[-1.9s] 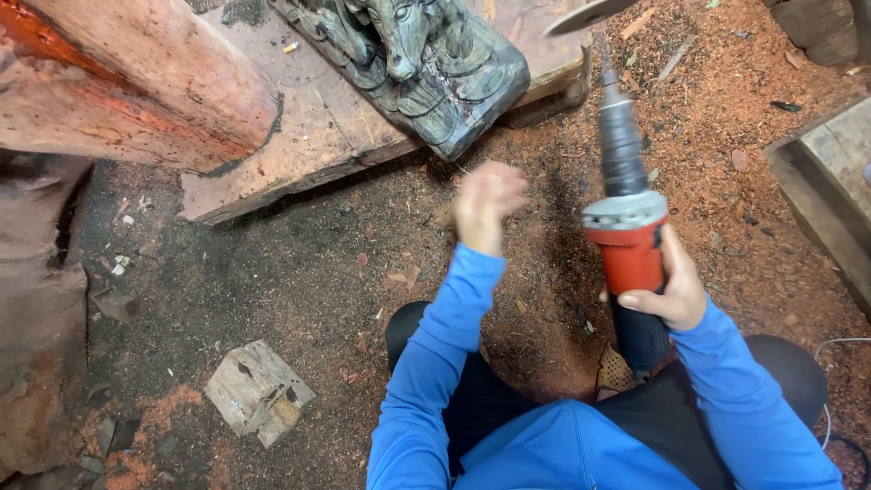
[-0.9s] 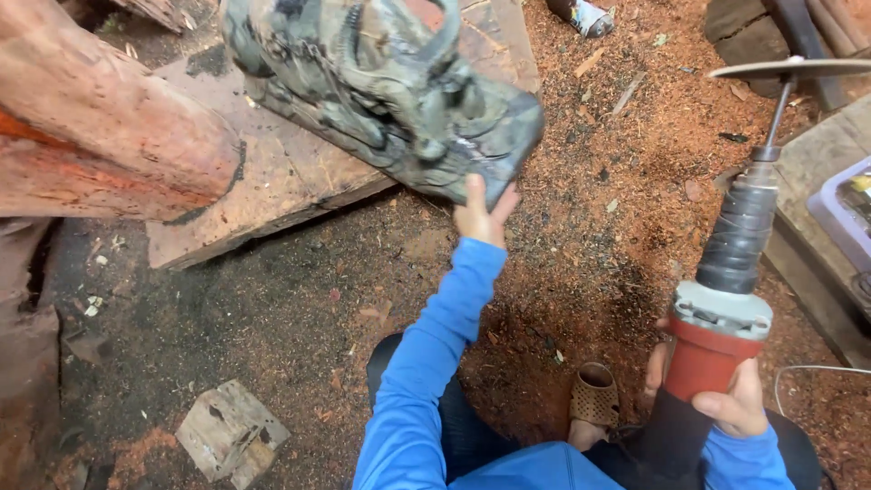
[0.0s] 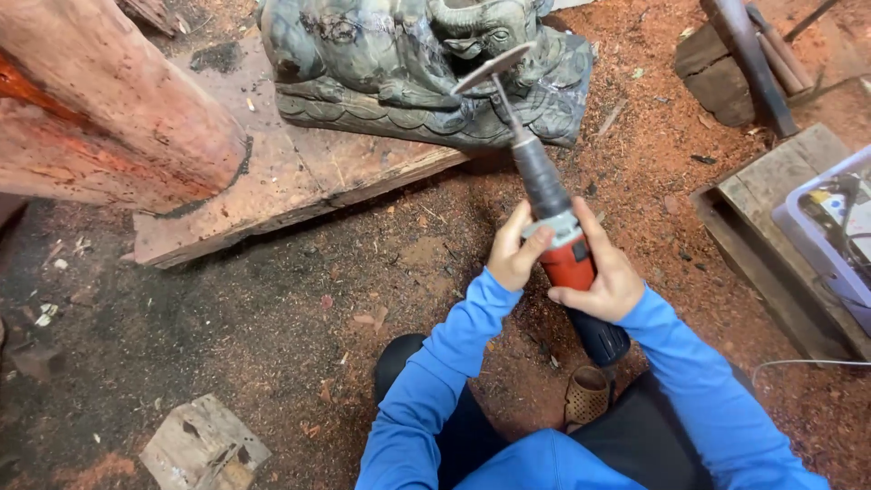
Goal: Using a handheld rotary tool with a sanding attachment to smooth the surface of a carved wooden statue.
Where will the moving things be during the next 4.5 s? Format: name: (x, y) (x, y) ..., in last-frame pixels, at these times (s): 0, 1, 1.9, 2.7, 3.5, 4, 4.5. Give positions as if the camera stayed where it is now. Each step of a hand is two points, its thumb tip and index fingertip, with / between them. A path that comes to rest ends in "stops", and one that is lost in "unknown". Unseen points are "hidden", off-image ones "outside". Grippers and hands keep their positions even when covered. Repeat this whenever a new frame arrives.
red and black rotary sander: (563, 250) (543, 232) (546, 239) (418, 220) (381, 225) (383, 227) (399, 232)
left hand: (553, 228)/(557, 186) (530, 210)/(530, 175) (535, 213)/(535, 173) (395, 214)/(409, 185) (348, 218)/(367, 187) (350, 221)/(372, 190) (375, 227)/(395, 195)
right hand: (545, 297)/(577, 198) (534, 281)/(554, 182) (535, 286)/(558, 187) (577, 276)/(532, 258) (514, 312)/(496, 277) (514, 314)/(497, 281) (530, 316)/(513, 286)

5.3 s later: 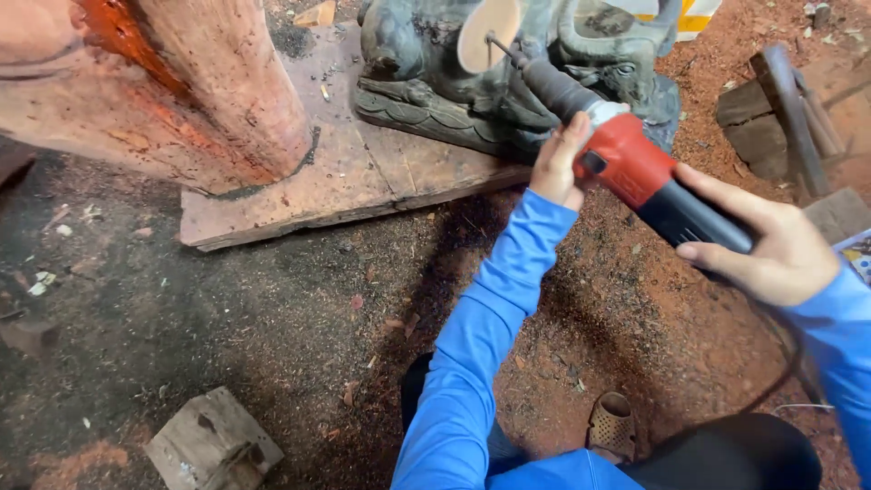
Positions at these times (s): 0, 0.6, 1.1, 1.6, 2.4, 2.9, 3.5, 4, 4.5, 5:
red and black rotary sander: (615, 146) (603, 170) (644, 146) (650, 152) (672, 162) (672, 172) (475, 352) (476, 354) (473, 329) (485, 315)
carved buffalo statue: (514, 75) (514, 75) (514, 75) (514, 75) (514, 75) (514, 75) (510, 83) (522, 83) (538, 97) (550, 98)
left hand: (579, 120)/(598, 115) (569, 151)/(598, 127) (604, 123)/(627, 116) (608, 134)/(633, 129) (630, 146)/(654, 136) (638, 158)/(657, 138) (428, 320)/(454, 321) (427, 328)/(454, 319) (431, 306)/(454, 302) (450, 289)/(468, 286)
right hand: (691, 263)/(680, 171) (681, 298)/(666, 208) (735, 271)/(722, 171) (769, 269)/(735, 167) (796, 268)/(758, 177) (797, 285)/(756, 188) (664, 146)/(698, 146) (637, 169)/(678, 153) (677, 163)/(703, 115) (694, 177)/(702, 166)

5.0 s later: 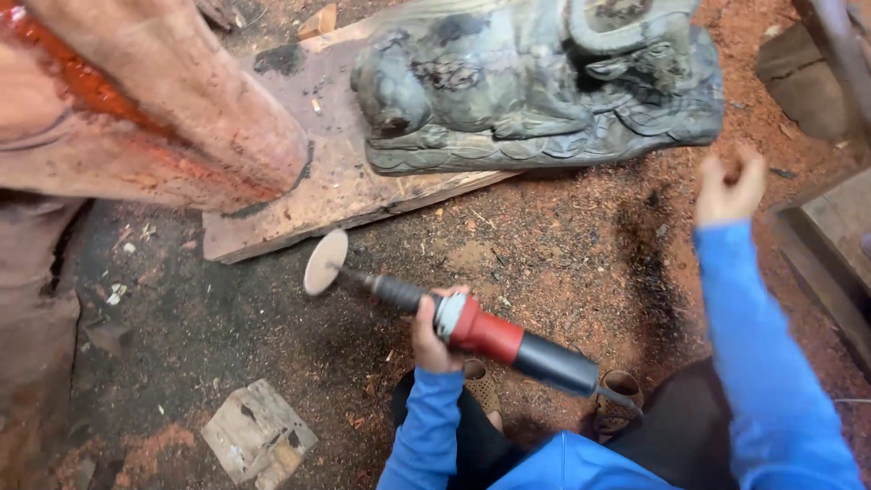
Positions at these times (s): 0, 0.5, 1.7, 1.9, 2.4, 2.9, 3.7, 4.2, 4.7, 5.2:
red and black rotary sander: (467, 324) (488, 248) (516, 225) (527, 209) (549, 228) (558, 211) (550, 191) (541, 208) (585, 201) (595, 190)
left hand: (430, 300)/(449, 295) (465, 201)/(479, 200) (486, 174)/(512, 180) (501, 161)/(527, 163) (536, 177)/(546, 178) (550, 161)/(560, 158) (513, 151)/(540, 148) (512, 164)/(527, 160) (583, 147)/(587, 148) (562, 148)/(583, 146)
right hand: (698, 163)/(708, 149) (540, 351)/(539, 282) (555, 334)/(566, 261) (568, 322)/(579, 251) (587, 344)/(601, 271) (594, 329)/(612, 254) (625, 306)/(615, 222) (598, 314)/(595, 240) (613, 325)/(632, 250) (660, 317)/(661, 229)

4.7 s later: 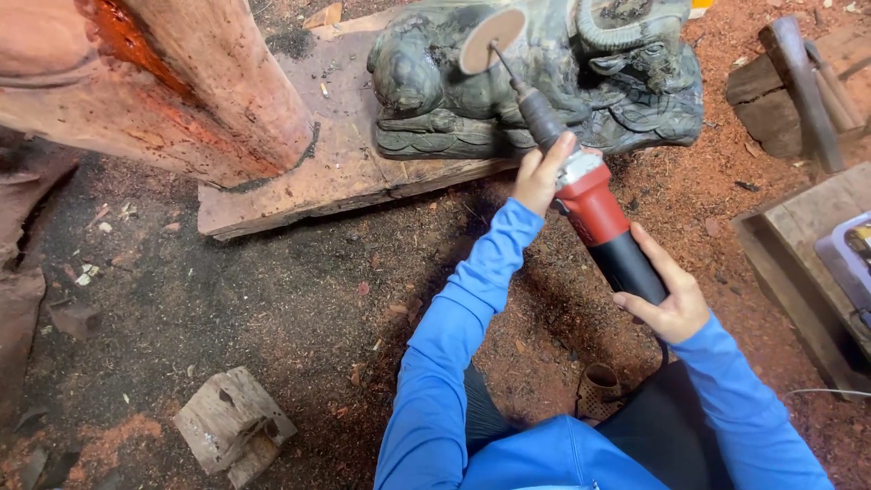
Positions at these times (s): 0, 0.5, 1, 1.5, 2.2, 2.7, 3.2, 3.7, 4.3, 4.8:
red and black rotary sander: (585, 186) (594, 178) (605, 162) (640, 148) (643, 141) (636, 146) (623, 150) (590, 221) (555, 301) (614, 271)
left hand: (587, 134)/(588, 140) (566, 138)/(582, 140) (580, 117)/(594, 122) (602, 108)/(618, 107) (604, 98)/(620, 96) (597, 102)/(617, 101) (585, 108)/(610, 109) (560, 179)/(579, 185) (556, 257)/(569, 260) (602, 213)/(607, 194)
right hand: (607, 304)/(627, 232) (650, 295)/(653, 214) (660, 287)/(664, 200) (724, 273)/(716, 179) (737, 264)/(721, 167) (730, 270)/(715, 172) (712, 272)/(699, 179) (644, 339)/(646, 248) (537, 353)/(572, 274) (599, 319)/(641, 235)

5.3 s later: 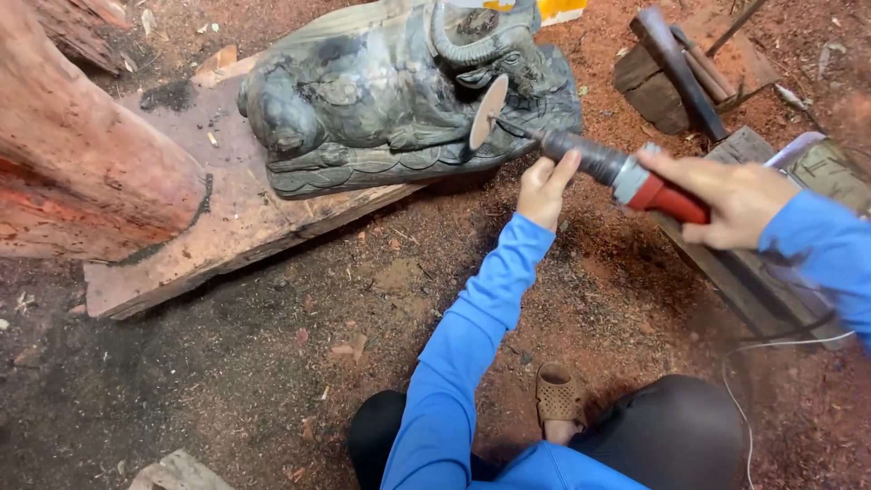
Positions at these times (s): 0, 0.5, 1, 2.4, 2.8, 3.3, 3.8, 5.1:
red and black rotary sander: (645, 188) (659, 162) (655, 170) (637, 205) (627, 215) (620, 197) (652, 158) (700, 238)
left hand: (571, 159)/(579, 161) (580, 139)/(588, 145) (580, 141)/(587, 144) (586, 154)/(585, 152) (586, 160)/(584, 154) (568, 154)/(567, 141) (581, 136)/(582, 141) (441, 171)/(437, 164)
right hand: (690, 236)/(644, 153) (713, 206)/(659, 129) (705, 217)/(658, 132) (661, 256)/(654, 167) (642, 266)/(642, 179) (639, 243)/(634, 164) (696, 205)/(654, 125) (676, 283)/(696, 210)

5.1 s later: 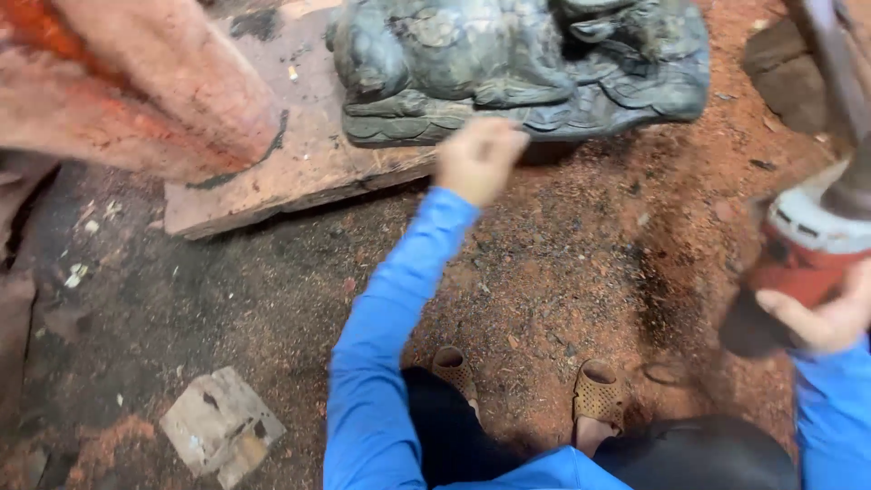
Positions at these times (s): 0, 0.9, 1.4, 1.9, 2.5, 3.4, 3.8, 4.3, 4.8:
red and black rotary sander: (814, 256) (695, 116) (702, 58) (605, 175) (478, 326) (460, 331) (460, 325) (453, 302) (452, 286)
carved buffalo statue: (517, 65) (508, 41) (489, 80) (505, 122) stops
left hand: (516, 137)/(513, 128) (359, 18)/outside (359, 80)/(320, 69) (396, 256)/(394, 255) (448, 279)/(459, 265) (436, 277)/(448, 274) (437, 272)/(448, 266) (442, 258)/(433, 241) (443, 259)/(435, 244)
right hand: (768, 303)/(819, 223) (650, 146)/(673, 103) (671, 98)/(681, 60) unknown

